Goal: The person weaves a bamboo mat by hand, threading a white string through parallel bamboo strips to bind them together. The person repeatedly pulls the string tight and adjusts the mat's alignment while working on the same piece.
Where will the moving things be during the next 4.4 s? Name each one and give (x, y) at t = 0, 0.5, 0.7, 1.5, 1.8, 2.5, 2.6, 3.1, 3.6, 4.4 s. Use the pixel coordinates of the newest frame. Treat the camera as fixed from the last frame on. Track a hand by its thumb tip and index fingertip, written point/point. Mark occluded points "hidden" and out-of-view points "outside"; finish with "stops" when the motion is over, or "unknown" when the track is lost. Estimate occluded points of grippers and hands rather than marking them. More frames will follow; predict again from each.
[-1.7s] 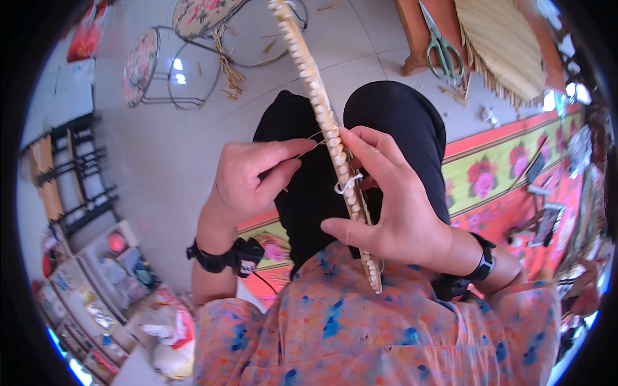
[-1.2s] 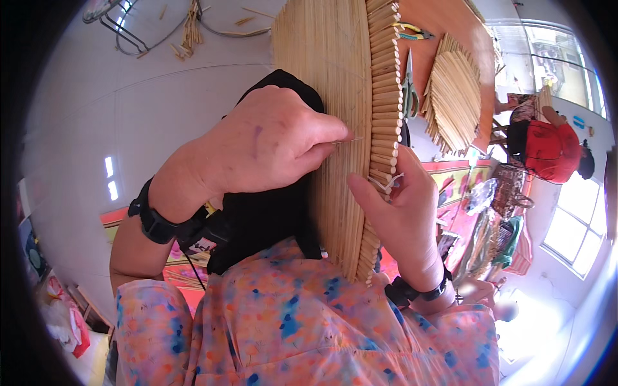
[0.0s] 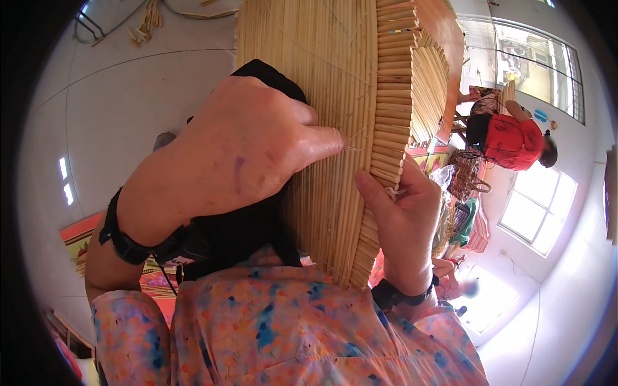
large bamboo strip mat: (328, 106) (330, 108) (330, 107) (336, 115) (335, 123) (316, 104) (315, 105) (304, 117) (303, 126) (306, 104)
white string with needle: (352, 148) (354, 148) (354, 148) (345, 149) (300, 141) (274, 150) (271, 152) (252, 159) (267, 149) (247, 171)
left hand: (292, 148)/(325, 137) (290, 148)/(326, 137) (293, 148)/(328, 138) (296, 149)/(320, 141) (256, 139)/(296, 132) (202, 135)/(232, 135) (202, 133)/(233, 133) (231, 150)/(269, 140) (247, 149)/(278, 139) (245, 146)/(269, 142)
right hand: (357, 175)/(366, 164) (357, 175)/(364, 163) (357, 175)/(364, 163) (348, 174)/(356, 159) (335, 199)/(339, 147) (307, 196)/(314, 151) (307, 198)/(315, 152) (311, 203)/(323, 152) (313, 203)/(322, 152) (312, 197)/(315, 154)

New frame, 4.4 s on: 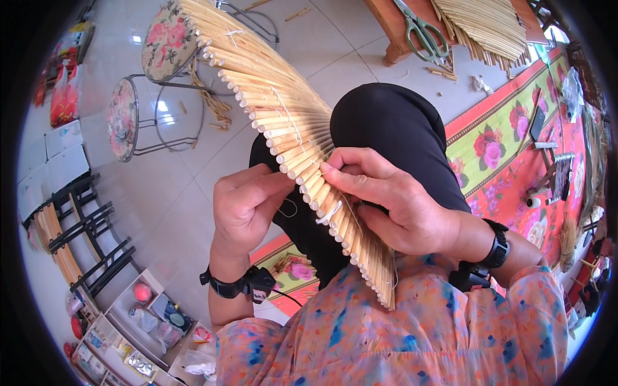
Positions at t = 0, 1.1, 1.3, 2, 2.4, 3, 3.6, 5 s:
large bamboo strip mat: (297, 137) (279, 139) (293, 145) (317, 124) (312, 105) (309, 97) (313, 104) (322, 110)
white string with needle: (289, 206) (280, 218) (279, 220) (331, 147) (340, 145) hidden hidden (324, 154)
left hand: (286, 187)/(290, 180) (253, 208)/(254, 187) (267, 197)/(266, 185) (319, 155)/(317, 148) (326, 152)/(321, 149) (332, 160)/(325, 156) (324, 164)/(312, 162) (306, 167)/(299, 162)
right hand: (364, 201)/(321, 174) (343, 230)/(300, 188) (351, 235)/(312, 179) (386, 195)/(366, 138) (369, 171)/(403, 163) (364, 163)/(388, 162) (361, 167)/(389, 168) (362, 168)/(393, 167)

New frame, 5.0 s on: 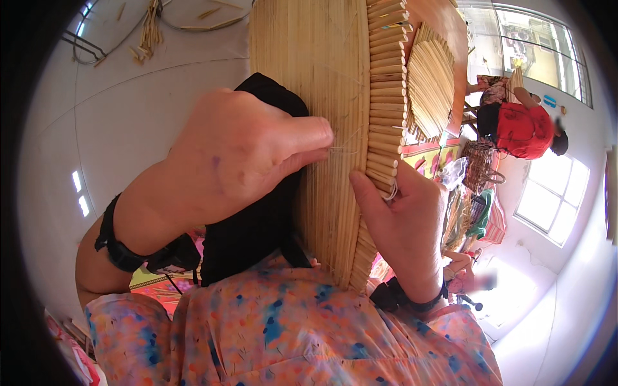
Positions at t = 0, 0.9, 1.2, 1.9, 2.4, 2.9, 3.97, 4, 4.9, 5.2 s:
large bamboo strip mat: (333, 106) (331, 106) (332, 107) (332, 105) (332, 89) (342, 119) (341, 131) (339, 129) (333, 109) (332, 111)
white string with needle: (342, 150) (355, 149) (355, 150) hidden hidden (339, 151) (273, 157) (272, 157) (272, 175) (271, 177)
left hand: (307, 152)/(304, 143) (315, 157)/(314, 152) (314, 161)/(309, 154) (313, 160)/(315, 151) (319, 173)/(316, 160) (312, 143)/(321, 138) (263, 143)/(270, 136) (259, 144)/(266, 137) (257, 150)/(277, 142) (257, 152)/(273, 146)
right hand: (350, 175)/(372, 184) (356, 175)/(367, 167) (357, 177)/(368, 167) (357, 176)/(368, 170) (351, 175)/(373, 183) (347, 169)/(364, 180) (346, 192)/(344, 155) (343, 193)/(343, 155) (322, 198)/(331, 152) (323, 197)/(328, 153)

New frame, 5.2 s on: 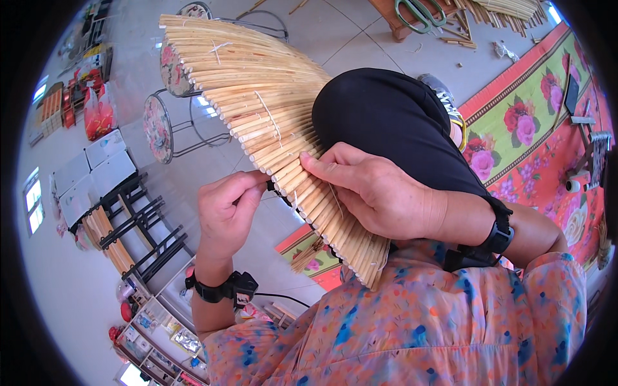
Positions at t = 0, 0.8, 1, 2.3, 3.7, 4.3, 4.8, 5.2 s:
large bamboo strip mat: (287, 125) (285, 126) (285, 125) (271, 177) (263, 129) (281, 114) (295, 102) (301, 96)
white string with needle: (278, 193) (288, 207) (289, 208) (256, 261) hidden (325, 218) (354, 163) (356, 165)
left hand: (256, 186)/(265, 176) (267, 178)/(268, 173) (268, 177)/(269, 175) (216, 206)/(207, 179) (288, 181)/(282, 159) (300, 238)/(290, 221) (348, 174)/(342, 170) (349, 169)/(344, 171)
right hand: (344, 186)/(301, 158) (333, 215)/(303, 153) (333, 216)/(303, 155) (292, 281)/(265, 224) (355, 193)/(355, 167) (350, 165)/(354, 139) (355, 177)/(359, 151) (353, 175)/(359, 148)

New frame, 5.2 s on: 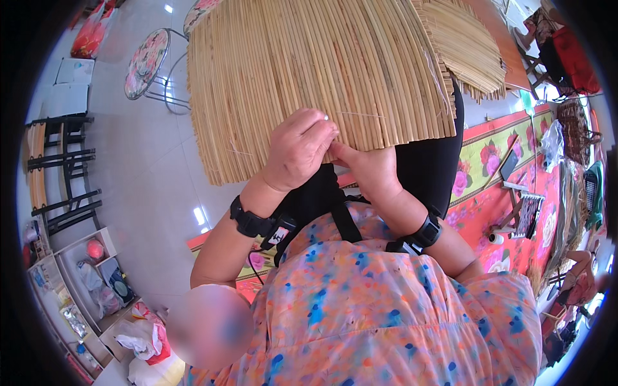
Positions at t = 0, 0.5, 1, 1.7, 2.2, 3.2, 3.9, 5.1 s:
large bamboo strip mat: (319, 69) (318, 68) (320, 68) (320, 72) (324, 71) (358, 81) (319, 72) (318, 83)
white string with needle: (336, 133) (325, 116) (343, 128) (265, 81) (288, 106) (319, 119) (273, 85) (333, 130)
left hand: (332, 131)/(331, 129) (319, 114)/(312, 109) (343, 127)/(335, 127) (187, 24)/(199, 21) (325, 136)/(326, 125) (333, 13)/(322, 57) (325, 128)/(324, 116) (323, 124)/(306, 133)
right hand: (328, 144)/(339, 127) (337, 140)/(346, 126) (337, 135)/(344, 126) (338, 144)/(346, 131) (335, 142)/(345, 129) (340, 141)/(344, 143) (340, 139)/(341, 142) (334, 136)/(343, 126)

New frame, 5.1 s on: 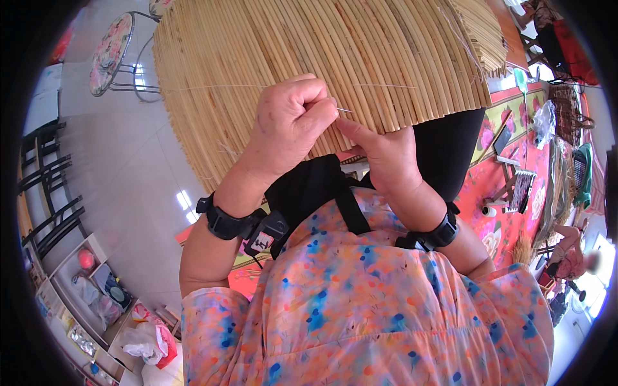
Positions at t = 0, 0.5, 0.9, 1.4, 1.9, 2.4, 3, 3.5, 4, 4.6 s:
large bamboo strip mat: (319, 53) (312, 49) (290, 42) (295, 33) (309, 32) (313, 34) (308, 27) (316, 40) outside (531, 29)
white string with needle: (340, 109) (339, 108) (285, 101) (216, 81) (281, 61) (289, 70) (266, 72) (200, 83) (124, 200) (169, 279)
left hand: (330, 103)/(308, 115) (328, 103)/(306, 113) (238, 102)/(232, 102) (114, 70)/(121, 70) (264, 58)/(268, 39) (284, 57)/(290, 53) (237, 57)/(247, 37) (129, 54)/(138, 35) unknown
right hand: (340, 117)/(349, 104) (348, 116)/(353, 104) (356, 116)/(365, 96) (349, 115)/(357, 100) (341, 118)/(350, 104) (341, 118)/(349, 99) (341, 122)/(349, 101) (341, 120)/(347, 97) (392, 105)/(401, 80) (488, 143)/(518, 123)

